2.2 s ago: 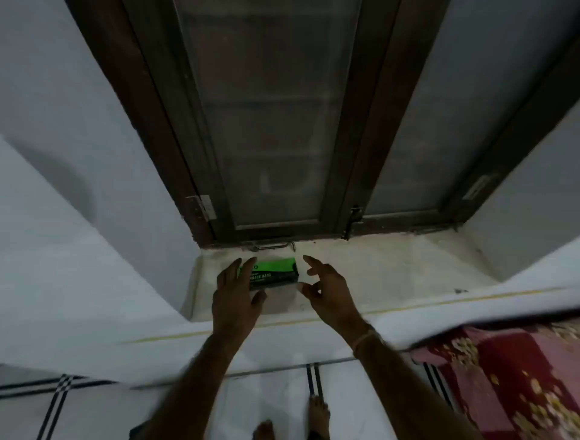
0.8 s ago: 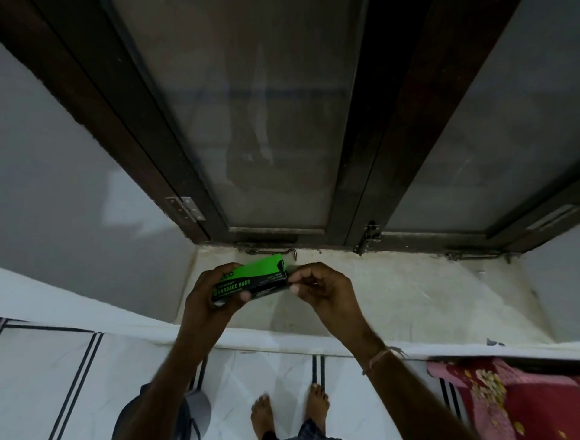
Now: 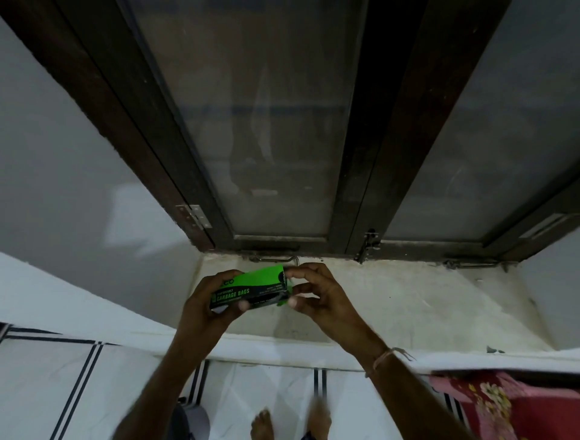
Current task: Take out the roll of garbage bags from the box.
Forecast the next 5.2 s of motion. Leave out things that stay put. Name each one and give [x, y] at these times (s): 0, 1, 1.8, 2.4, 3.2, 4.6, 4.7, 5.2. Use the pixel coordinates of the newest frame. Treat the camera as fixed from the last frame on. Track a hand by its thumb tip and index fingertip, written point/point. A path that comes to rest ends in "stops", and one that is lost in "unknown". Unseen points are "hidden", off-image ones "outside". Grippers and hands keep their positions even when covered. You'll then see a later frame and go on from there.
green and black garbage bag box: [249, 288] [245, 290] [242, 255] [230, 271] [221, 265] stops
roll of black garbage bags: hidden hidden hidden hidden hidden hidden [256, 270] [272, 269]
left hand: [245, 305]/[240, 276] [241, 305]/[237, 274] [240, 252]/[230, 230] [206, 272]/[213, 259] [202, 272]/[218, 258] [199, 262]/[213, 257] [197, 261]/[209, 256] [201, 258]/[211, 253]
right hand: [287, 299]/[285, 274] [273, 305]/[279, 275] [270, 285]/[276, 259] [271, 277]/[270, 269] [266, 265]/[262, 268] [257, 274]/[257, 272] [263, 273]/[262, 272] [258, 279]/[271, 255]

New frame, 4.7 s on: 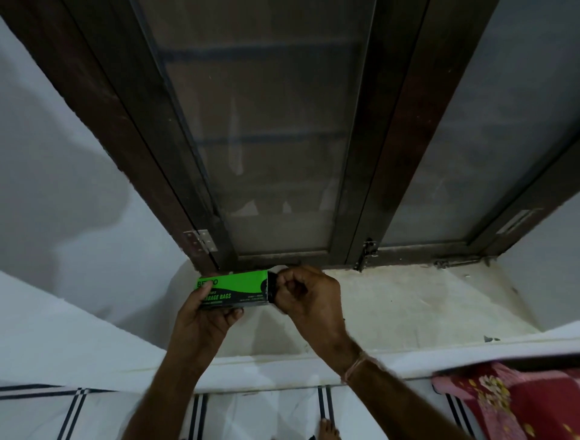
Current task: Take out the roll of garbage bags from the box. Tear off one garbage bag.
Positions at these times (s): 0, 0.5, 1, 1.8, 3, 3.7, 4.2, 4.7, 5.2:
green and black garbage bag box: [234, 289] [237, 288] [243, 293] [246, 297] [266, 301] stops
roll of black garbage bags: [272, 287] [287, 283] [293, 287] [306, 297] [279, 342] [221, 427] [224, 432] [250, 405] [257, 406]
single black garbage bag: hidden hidden hidden hidden hidden [258, 419] [269, 416] [297, 383] [305, 376]
left hand: [210, 284]/[225, 278] [214, 281]/[224, 275] [221, 284]/[228, 277] [223, 289]/[231, 281] [263, 314]/[276, 310] [219, 384]/[250, 378] [230, 388]/[252, 380] [253, 374]/[276, 364] [258, 369]/[278, 361]
right hand: [278, 288]/[278, 288] [276, 294]/[285, 270] [288, 298]/[299, 281] [305, 287]/[307, 287] [284, 327]/[283, 325] [237, 375]/[238, 385] [271, 354]/[254, 366] [297, 348]/[289, 352] [294, 350]/[302, 364]

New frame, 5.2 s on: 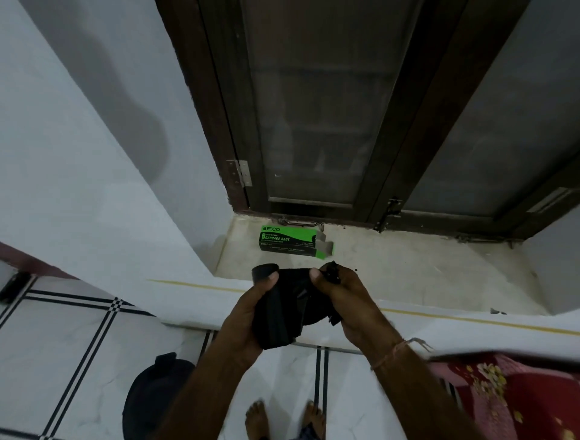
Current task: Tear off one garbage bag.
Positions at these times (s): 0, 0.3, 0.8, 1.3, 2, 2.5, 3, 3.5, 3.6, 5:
roll of black garbage bags: [271, 306] [274, 305] [267, 303] [270, 309] [267, 312] [261, 311] [262, 311] [268, 314] [270, 316] [259, 297]
single black garbage bag: [315, 294] [314, 294] [318, 293] [313, 298] [310, 299] [308, 296] [310, 299] [315, 306] stops
left hand: [277, 275]/[293, 278] [280, 274]/[299, 274] [270, 280]/[294, 277] [274, 279]/[290, 280] [270, 283]/[286, 282] [266, 280]/[286, 282] [264, 278]/[286, 281] [271, 280]/[289, 285] [272, 282]/[294, 288] [261, 261]/[273, 275]
right hand: [309, 270]/[314, 285] [324, 266]/[308, 269] [316, 272]/[313, 273] [301, 273]/[301, 283] [295, 280]/[296, 287] [311, 269]/[302, 271] [301, 282]/[301, 282] [292, 288]/[294, 298] [291, 288]/[291, 300] [314, 267]/[310, 282]

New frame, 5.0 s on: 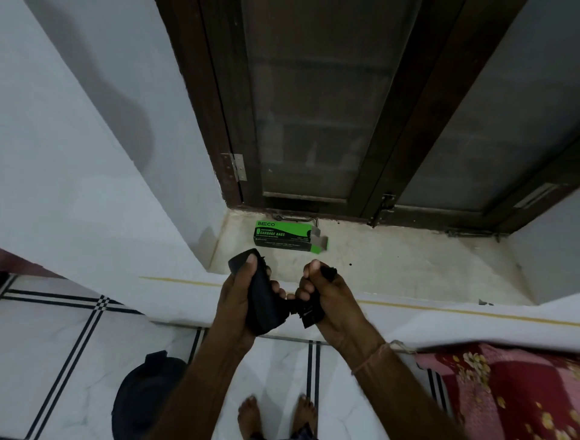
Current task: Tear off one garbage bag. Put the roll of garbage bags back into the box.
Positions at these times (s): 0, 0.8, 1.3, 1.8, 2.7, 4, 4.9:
roll of black garbage bags: [257, 292] [284, 270] [306, 262] [350, 248] [348, 236] [347, 234] [331, 236]
single black garbage bag: [312, 300] [312, 318] [335, 307] [369, 285] [374, 271] [378, 266] [358, 251]
left hand: [259, 256]/[271, 269] [261, 248]/[270, 246] [292, 245]/[295, 239] [280, 250]/[276, 222] [281, 239]/[275, 217] [273, 247]/[270, 218] [282, 254]/[279, 226]
right hand: [312, 261]/[308, 276] [286, 287]/[291, 269] [320, 262]/[315, 254] [359, 246]/[354, 244] [357, 234]/[350, 227] [356, 237]/[351, 222] [336, 245]/[344, 231]

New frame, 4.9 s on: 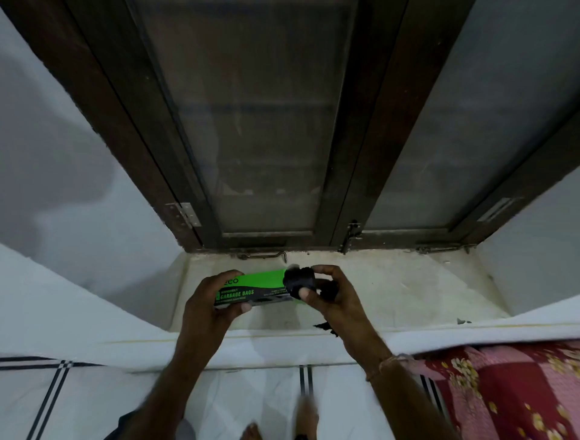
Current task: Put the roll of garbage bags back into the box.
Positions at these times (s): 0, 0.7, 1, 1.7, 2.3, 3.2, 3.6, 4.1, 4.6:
single black garbage bag: [327, 295] [321, 291] [320, 289] [314, 292] [306, 285] [304, 301] [303, 300] [305, 291] [306, 286]
right hand: [303, 291]/[310, 273] [297, 297]/[304, 259] [296, 292]/[295, 273] [290, 282]/[295, 263] [281, 285]/[280, 265] [285, 287]/[281, 281] [284, 286]/[281, 283] [284, 287]/[285, 278] [286, 287]/[288, 283]

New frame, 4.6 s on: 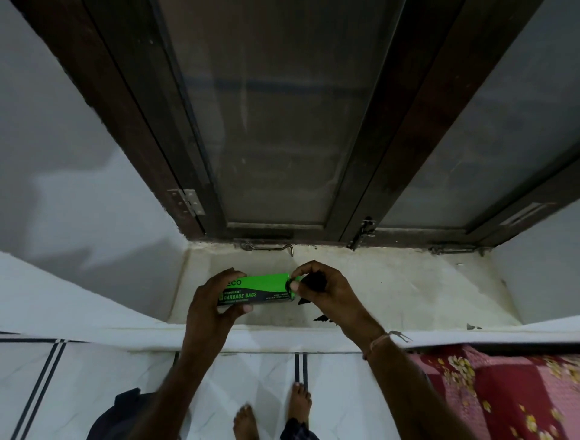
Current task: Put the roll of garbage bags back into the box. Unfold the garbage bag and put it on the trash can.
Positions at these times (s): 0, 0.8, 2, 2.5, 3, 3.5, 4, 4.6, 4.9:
green and black garbage bag box: [255, 289] [257, 290] [255, 288] [256, 293] [258, 293] [246, 285] [236, 299] stops
single black garbage bag: [314, 285] [320, 288] [331, 286] [324, 290] [317, 296] [307, 305] outside outside outside
left hand: [250, 308]/[242, 275] [252, 307]/[245, 273] [251, 307]/[245, 273] [249, 311]/[245, 276] [252, 312]/[247, 279] [237, 304]/[222, 272] outside outside outside
right hand: [294, 284]/[295, 280] [296, 290]/[298, 290] [310, 283]/[308, 281] [302, 288]/[301, 284] [299, 290]/[300, 289] [294, 287]/[294, 289] outside outside outside

